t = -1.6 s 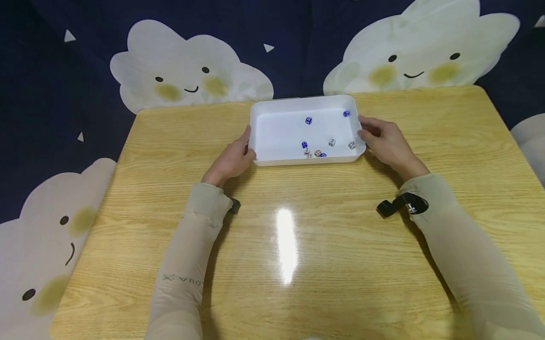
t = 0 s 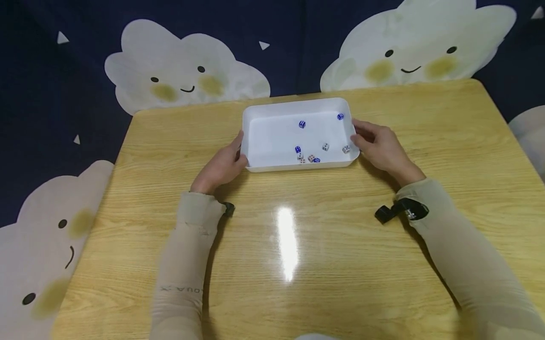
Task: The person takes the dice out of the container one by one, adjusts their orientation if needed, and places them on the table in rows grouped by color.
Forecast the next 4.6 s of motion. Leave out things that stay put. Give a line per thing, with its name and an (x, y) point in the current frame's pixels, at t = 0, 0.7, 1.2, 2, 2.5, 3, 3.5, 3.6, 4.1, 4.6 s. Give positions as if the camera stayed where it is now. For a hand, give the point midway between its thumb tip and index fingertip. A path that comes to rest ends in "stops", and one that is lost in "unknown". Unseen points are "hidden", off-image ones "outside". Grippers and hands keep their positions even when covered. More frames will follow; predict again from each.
left hand: (246, 141) (246, 144) (245, 139) (233, 143) (239, 139) (248, 139) (266, 138) (268, 140) (277, 141) (288, 150)
right hand: (354, 127) (353, 126) (348, 119) (340, 124) (352, 122) (354, 123) stops

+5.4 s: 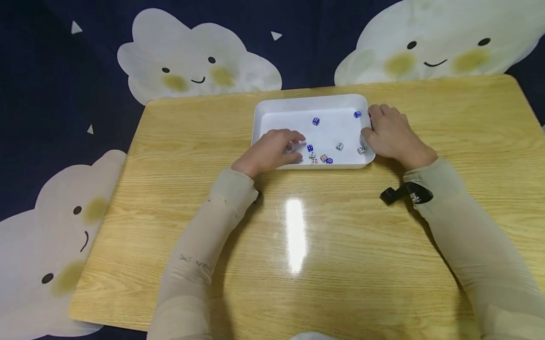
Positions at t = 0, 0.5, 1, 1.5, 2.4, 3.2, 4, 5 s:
blue die: (310, 148) (310, 148) (310, 148) (309, 147) (291, 137) (270, 125) (246, 126) (239, 136)
left hand: (305, 149) (313, 146) (315, 150) (314, 150) (296, 138) (275, 126) (249, 125) (244, 134)

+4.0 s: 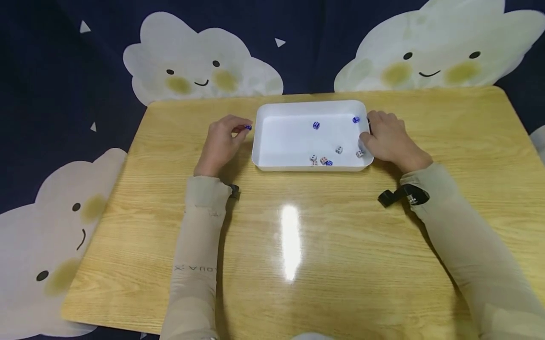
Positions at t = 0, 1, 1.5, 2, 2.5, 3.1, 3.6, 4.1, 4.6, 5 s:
blue die: (249, 127) (242, 138) (243, 142) stops
left hand: (252, 127) (246, 136) (247, 140) (248, 131) (265, 126) (290, 127) (307, 127) (314, 121) stops

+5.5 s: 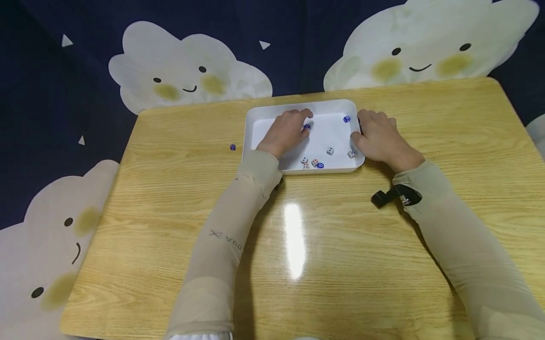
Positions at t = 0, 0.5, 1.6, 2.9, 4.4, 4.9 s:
blue die: (307, 127) (306, 127) (296, 132) (260, 136) (222, 140) (220, 142)
left hand: (312, 124) (312, 128) (301, 132) (266, 136) (227, 139) (225, 141)

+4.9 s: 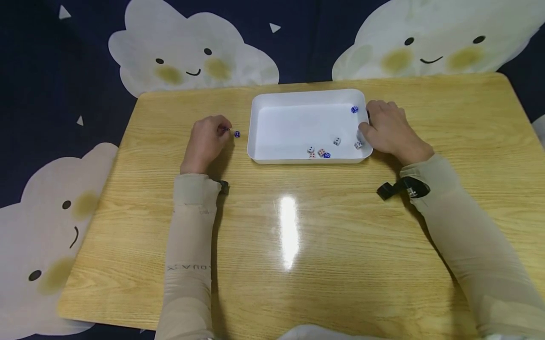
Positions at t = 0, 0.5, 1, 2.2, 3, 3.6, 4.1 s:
left hand: (231, 129) (232, 132) (234, 134) (239, 123) (280, 126) (319, 131) (333, 144)

